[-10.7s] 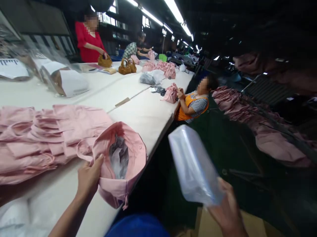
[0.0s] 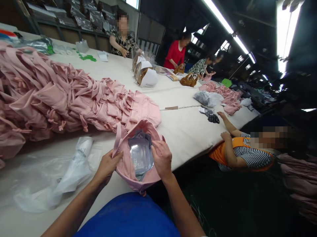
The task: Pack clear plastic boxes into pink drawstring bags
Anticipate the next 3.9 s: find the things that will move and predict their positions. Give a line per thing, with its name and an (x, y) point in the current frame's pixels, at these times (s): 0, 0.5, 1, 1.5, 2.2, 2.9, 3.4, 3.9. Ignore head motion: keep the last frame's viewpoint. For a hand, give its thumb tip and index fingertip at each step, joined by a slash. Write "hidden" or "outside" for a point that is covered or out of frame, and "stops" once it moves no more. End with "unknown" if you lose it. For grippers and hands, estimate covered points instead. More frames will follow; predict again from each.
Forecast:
clear plastic box: (141, 155) (139, 157) (139, 158) (139, 167) (139, 167) (146, 170) (148, 155) (143, 164)
pink drawstring bag: (140, 157) (138, 157) (139, 160) (138, 163) (139, 163) (144, 162) (147, 146) (143, 158)
left hand: (125, 151)/(124, 151) (124, 147)/(121, 147) (129, 151)/(125, 154) (136, 151)/(137, 152) (137, 151)/(135, 146) (152, 157)/(155, 156) unknown
right hand: (154, 146)/(152, 140) (161, 150)/(163, 155) (157, 150)/(154, 152) (145, 154)/(144, 156) (149, 154)/(148, 156) (156, 153)/(157, 160) (158, 154)/(157, 157) (154, 153)/(152, 156)

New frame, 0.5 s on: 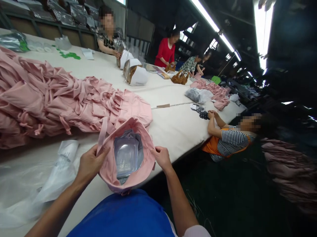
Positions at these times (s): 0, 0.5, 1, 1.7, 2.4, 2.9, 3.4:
clear plastic box: (126, 157) (126, 157) (126, 166) (126, 167) (133, 168) (136, 153) (131, 162)
pink drawstring bag: (126, 157) (126, 159) (126, 163) (127, 162) (132, 161) (135, 144) (131, 157)
left hand: (109, 147)/(107, 147) (115, 150)/(112, 155) (123, 150)/(125, 151) (124, 150)/(122, 145) (139, 155)/(143, 154) unknown
right hand: (151, 148)/(152, 152) (145, 148)/(143, 150) (133, 153)/(133, 155) (137, 152)/(136, 154) (144, 151)/(145, 157) (147, 152)/(145, 155) (142, 151)/(141, 154)

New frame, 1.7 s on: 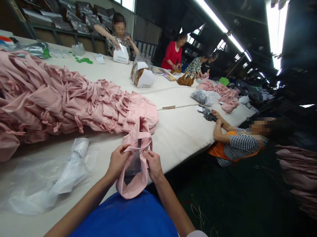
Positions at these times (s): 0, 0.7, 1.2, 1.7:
clear plastic box: (133, 166) (140, 168) (142, 154) (137, 162)
pink drawstring bag: (134, 161) (138, 160) (141, 145) (137, 157)
left hand: (131, 149)/(129, 145) (145, 155)/(149, 154) unknown
right hand: (143, 153)/(142, 154) (150, 151)/(151, 158) (152, 152)/(151, 156) (148, 151)/(146, 155)

